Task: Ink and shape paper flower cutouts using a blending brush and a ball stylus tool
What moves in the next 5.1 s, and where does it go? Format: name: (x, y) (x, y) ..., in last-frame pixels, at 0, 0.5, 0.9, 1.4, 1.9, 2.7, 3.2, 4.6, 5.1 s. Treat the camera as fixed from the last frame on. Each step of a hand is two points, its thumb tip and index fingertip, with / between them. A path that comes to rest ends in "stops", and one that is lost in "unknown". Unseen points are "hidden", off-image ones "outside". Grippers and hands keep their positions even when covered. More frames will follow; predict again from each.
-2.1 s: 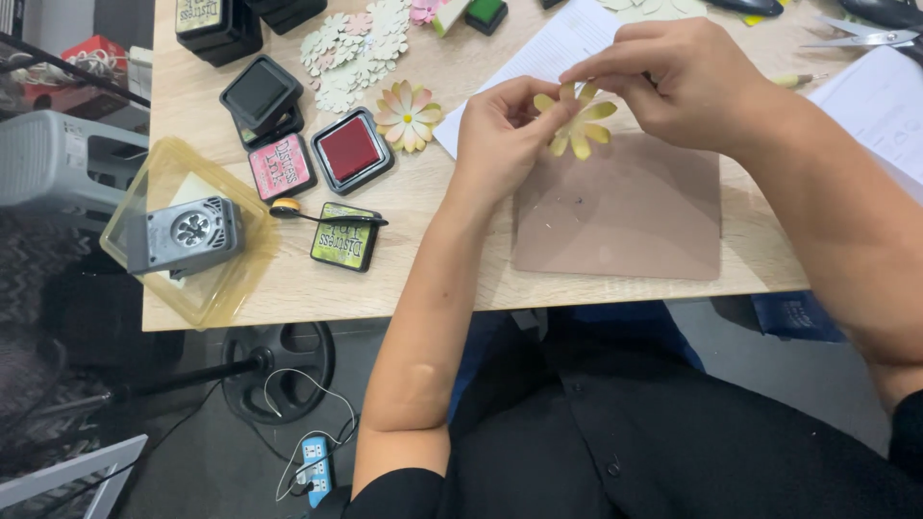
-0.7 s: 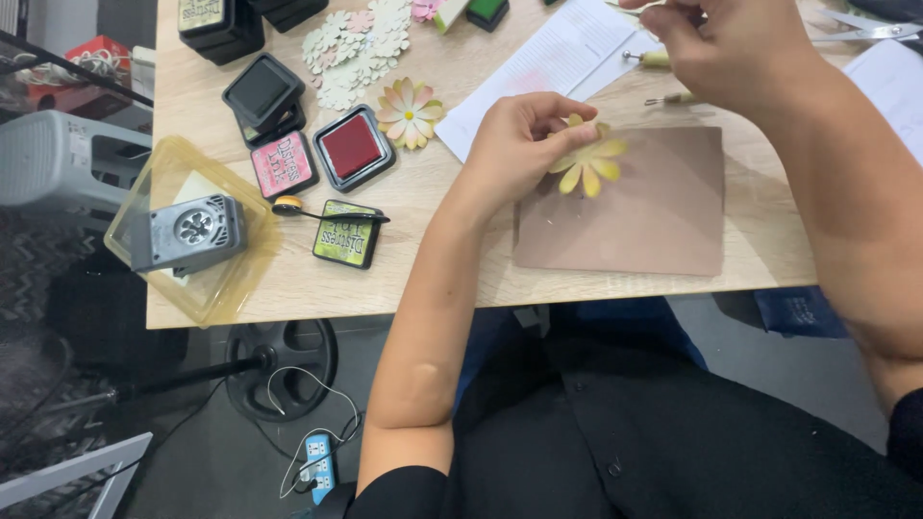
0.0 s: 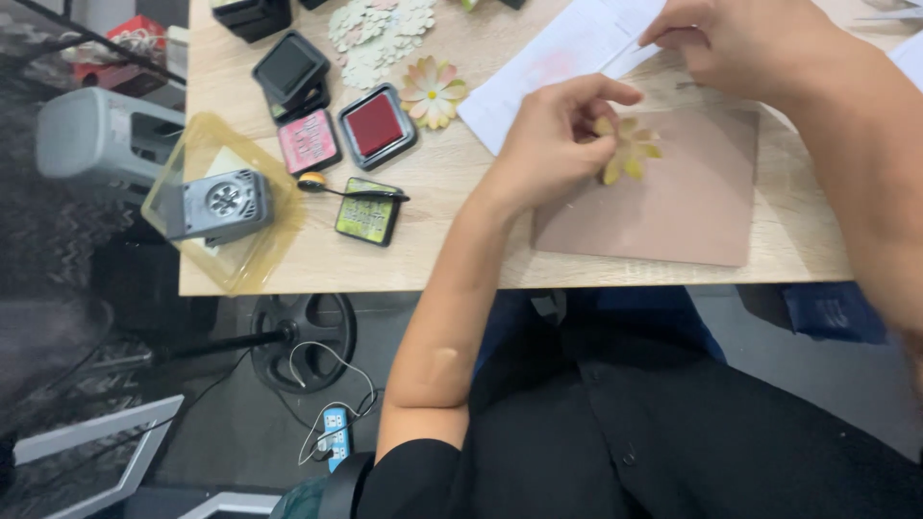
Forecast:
yellow paper flower cutout: (627, 147) (608, 170) (608, 170) (608, 170) (607, 167) (571, 116) (578, 122) (580, 121) (595, 119)
pink and cream layered paper flower: (433, 94) (433, 94) (437, 94) (534, 82) (660, 67) (631, 119) (621, 114) (596, 115) (605, 112)
metal tweezers: (656, 37) (650, 32) (602, 37) stops
left hand: (596, 143)/(637, 104) (591, 190)/(591, 145) (526, 212)/(527, 203) (529, 210)/(525, 203) (612, 172)/(572, 139) (559, 107)/(552, 113) (564, 108)/(557, 114) (571, 114)/(563, 117) (581, 124)/(568, 95)
right hand: (673, 38)/(650, 44) (657, 31)/(643, 37) (441, 94)/(421, 50) unknown

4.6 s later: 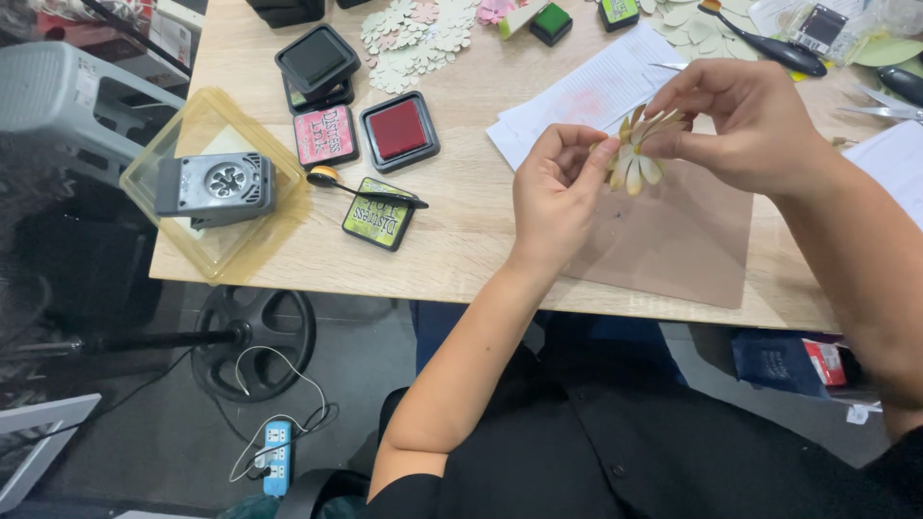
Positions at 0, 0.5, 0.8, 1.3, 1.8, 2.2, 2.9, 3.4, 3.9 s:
yellow paper flower cutout: (623, 150) (639, 150) (640, 145) (648, 150) (646, 152) (648, 146) (651, 143) (637, 166) (630, 205)
pink and cream layered paper flower: (637, 147) (650, 145) (648, 141) (654, 147) (650, 148) (652, 142) (652, 140) (638, 161) (630, 201)
left hand: (614, 142)/(604, 144) (620, 153)/(610, 125) (614, 152)/(598, 129) (611, 150)/(606, 119) (607, 154)/(606, 127) (613, 149)/(608, 123) (608, 142)/(611, 127) (608, 197)/(593, 165) (614, 252)/(597, 176)
right hand: (643, 149)/(653, 118) (643, 145)/(660, 111) (639, 139)/(653, 107) (644, 147)/(663, 109) (643, 148)/(657, 106) (645, 139)/(667, 81) (645, 134)/(651, 77) (634, 143)/(632, 131) (702, 196)/(661, 136)

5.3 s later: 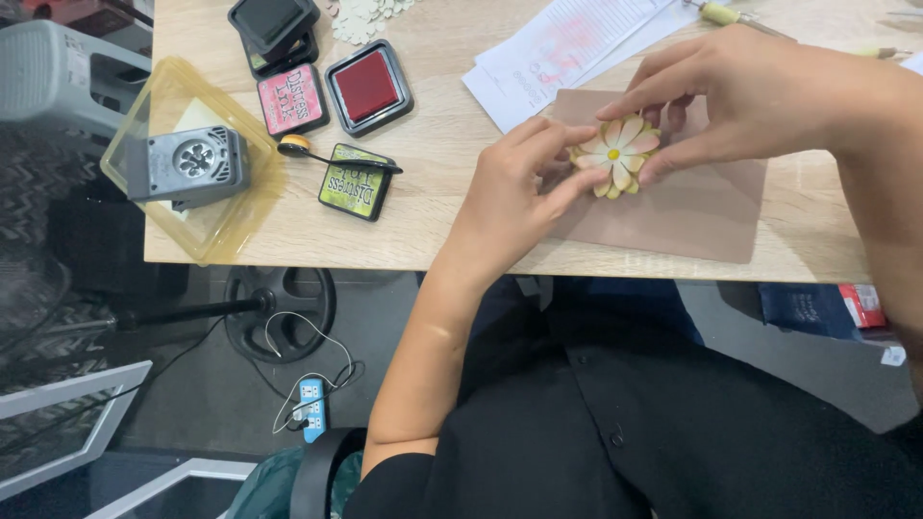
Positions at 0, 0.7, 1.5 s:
yellow paper flower cutout: (614, 157) (614, 131) (586, 133)
pink and cream layered paper flower: (614, 154) (614, 128) (587, 127)
left hand: (606, 176)/(600, 135) (616, 171)/(569, 74) (592, 120)/(563, 82)
right hand: (655, 189)/(604, 124) (622, 109)/(612, 84) (615, 95)/(617, 101)

